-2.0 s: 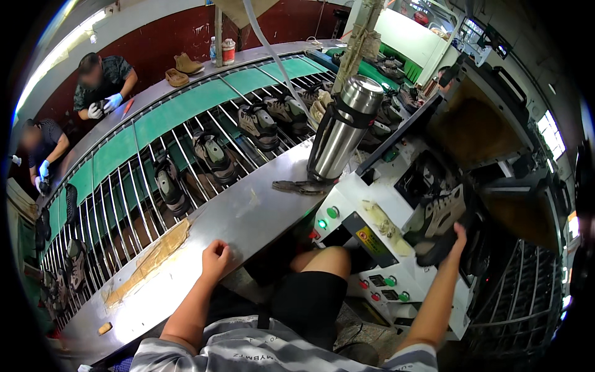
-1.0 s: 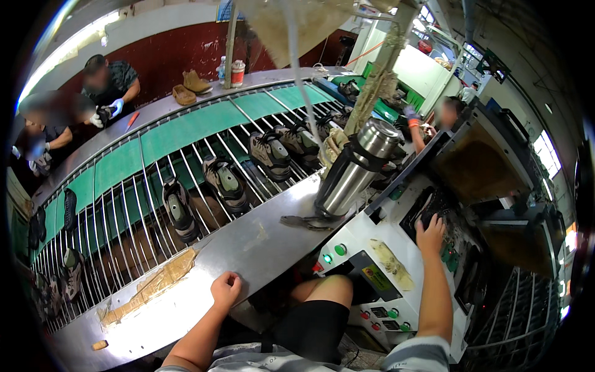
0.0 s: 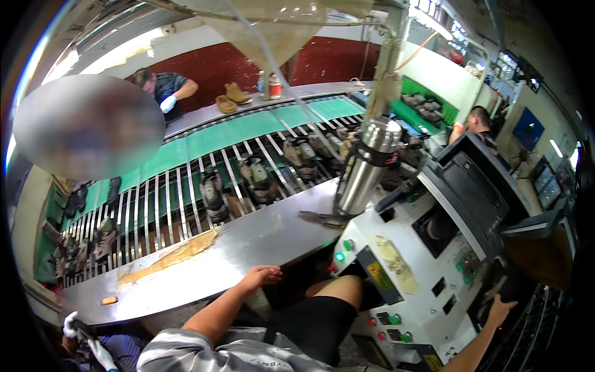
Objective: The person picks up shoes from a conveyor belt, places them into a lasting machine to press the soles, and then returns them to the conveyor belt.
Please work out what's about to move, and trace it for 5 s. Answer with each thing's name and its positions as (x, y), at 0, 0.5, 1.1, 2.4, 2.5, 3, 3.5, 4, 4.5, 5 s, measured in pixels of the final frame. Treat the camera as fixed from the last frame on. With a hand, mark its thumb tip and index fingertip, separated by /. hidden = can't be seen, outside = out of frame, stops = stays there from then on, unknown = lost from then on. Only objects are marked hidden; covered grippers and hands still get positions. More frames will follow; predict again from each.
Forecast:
tan and black hiking shoe: (497, 293) (390, 308) (177, 259) (186, 203) stops
left hand: (274, 269)/(280, 268) (308, 304)/(320, 288) (177, 272)/(170, 262) (228, 273)/(229, 270) (247, 296)/(248, 291) (266, 307)/(267, 298) (266, 308)/(266, 299) (265, 307)/(268, 299) (261, 309)/(262, 301) (259, 308)/(264, 300)
right hand: (499, 295)/(515, 300) (429, 314)/(446, 312) (203, 296)/(200, 281) (242, 298)/(242, 299) (246, 298)/(246, 299) (244, 293)/(243, 295) stops

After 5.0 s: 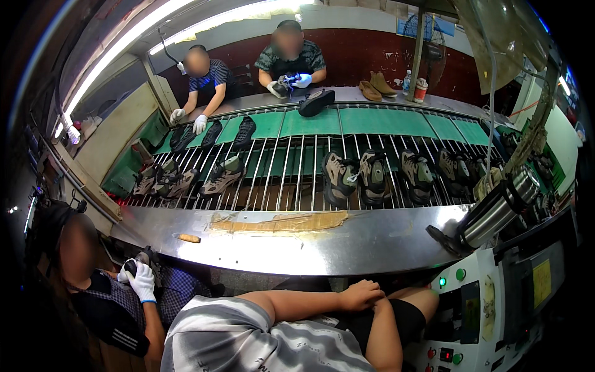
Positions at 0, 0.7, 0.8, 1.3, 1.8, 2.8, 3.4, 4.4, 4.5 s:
tan and black hiking shoe with white laces: (284, 86) (284, 86) (284, 86) (284, 86) (285, 155) (252, 229) (410, 305) (380, 297) (375, 297)
left hand: (372, 302)/(382, 296) (368, 303)/(375, 297) (365, 299)/(370, 293) (294, 193)/(295, 194) (282, 186)/(273, 191) (304, 226)/(299, 235) (373, 314)/(400, 310) (329, 284)/(348, 281) (323, 293)/(345, 293)
right hand: (356, 280)/(352, 281) (355, 281)/(351, 282) (355, 282)/(351, 283) (356, 281)/(353, 284) (358, 286)/(356, 288) (355, 277)/(316, 280) (370, 296)/(364, 288) (367, 296)/(350, 286) (364, 297)/(348, 287)

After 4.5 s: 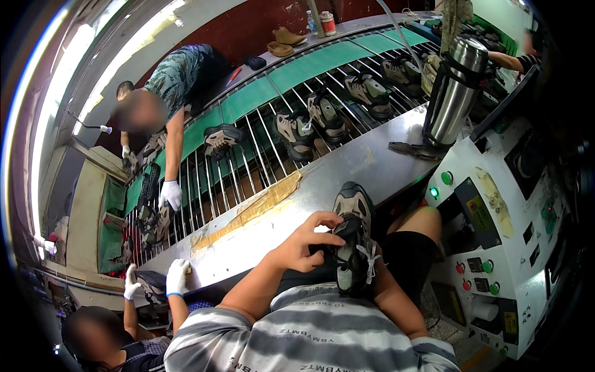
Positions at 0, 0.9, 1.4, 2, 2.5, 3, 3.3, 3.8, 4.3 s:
tan and black hiking shoe with white laces: (354, 239) (354, 236) (343, 231) (493, 284) hidden (563, 255) (563, 255) (567, 259) (567, 259)
left hand: (322, 253)/(342, 243) (328, 247)/(325, 241) (326, 220)/(323, 220) (400, 260)/(391, 262) (422, 261)/(404, 269) (422, 257)/(404, 267) (426, 261)/(408, 270) (436, 305)/(429, 300) (469, 290)/(467, 292)
right hand: (370, 235)/(348, 233) (377, 233)/(346, 227) (357, 244)/(348, 232) (488, 309)/(494, 276) unknown

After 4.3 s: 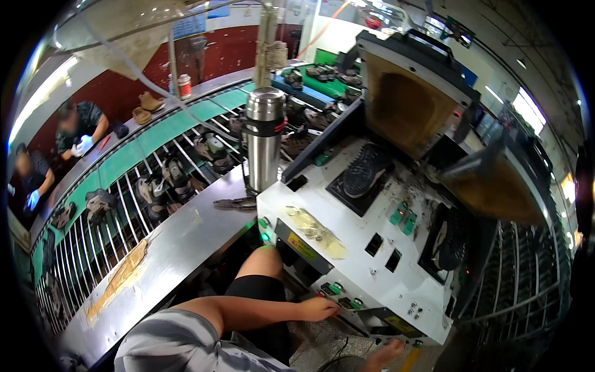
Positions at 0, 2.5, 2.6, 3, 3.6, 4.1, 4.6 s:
tan and black hiking shoe: (366, 169) (125, 252) (128, 244) (128, 215) (134, 213) stops
tan and black hiking shoe: (100, 204) (100, 204) (100, 204) (100, 204) (104, 196) (86, 209) (155, 287)
left hand: (333, 309)/(333, 311) (128, 262)/(113, 254) (127, 254)/(113, 246) (134, 226)/(118, 221) (122, 192)/(122, 174) (85, 198)/(76, 200) (140, 245)/(154, 247)
right hand: (396, 339)/(391, 341) (140, 333)/(125, 320) (148, 303)/(140, 289) (255, 274)/(261, 277) (245, 259)/(248, 261) (235, 258)/(240, 255) (174, 278)/(150, 281)

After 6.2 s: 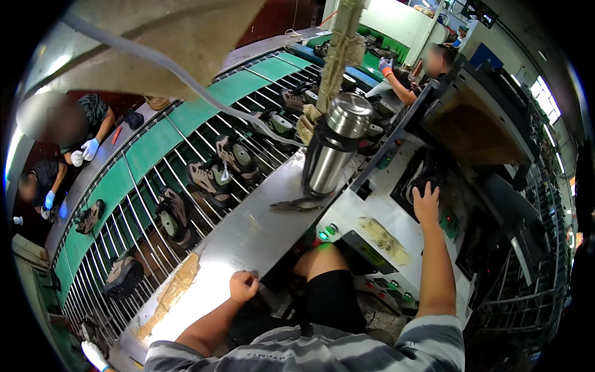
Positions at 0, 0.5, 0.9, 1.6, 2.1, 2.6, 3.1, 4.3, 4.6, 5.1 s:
tan and black hiking shoe with white laces: (479, 246) (479, 246) (479, 246) (479, 246) (481, 245) (492, 258) (377, 261) (166, 223) stops
tan and black hiking shoe: (123, 276) (123, 276) (123, 276) (123, 276) (123, 276) (123, 276) (123, 276) (130, 269) (132, 265) (155, 296)
left hand: (255, 280)/(252, 280) (280, 242)/(275, 240) (289, 234)/(298, 234) (224, 286)/(226, 293) (231, 286)/(229, 293) (256, 305)/(256, 305) (304, 326)/(294, 291) (132, 259)/(137, 283) (136, 250)/(139, 278) (154, 310)/(160, 293)
right hand: (416, 191)/(430, 184) (436, 296)/(437, 294) (434, 298)/(437, 295) (437, 300)/(438, 299) (481, 256)/(499, 255) (473, 253)/(487, 259) (382, 286)/(377, 268) (225, 269)/(221, 253) stops

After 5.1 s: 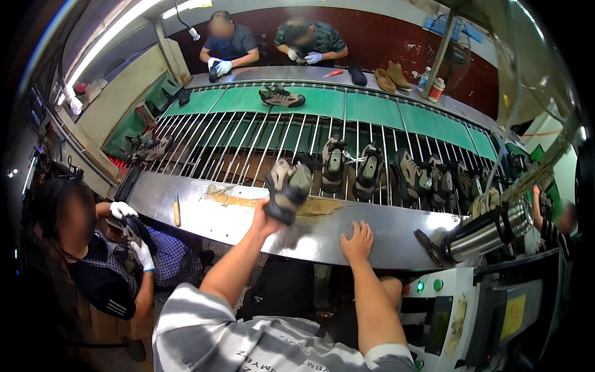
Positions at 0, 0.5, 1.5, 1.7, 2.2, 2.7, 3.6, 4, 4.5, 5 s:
tan and black hiking shoe: (287, 190) (408, 330) outside outside (394, 365) outside outside outside hidden hidden
left hand: (266, 196)/(285, 194) (372, 326)/(382, 335) outside/(389, 366) (386, 352)/(390, 349) (388, 360)/(388, 347) (378, 335)/(367, 337) (384, 348)/(376, 347) outside unknown
right hand: (344, 236)/(354, 224) (415, 351)/(414, 312) outside/(402, 359) outside/(399, 358) outside/(399, 359) outside outside outside (463, 330)/(472, 330) (519, 305)/(522, 312)

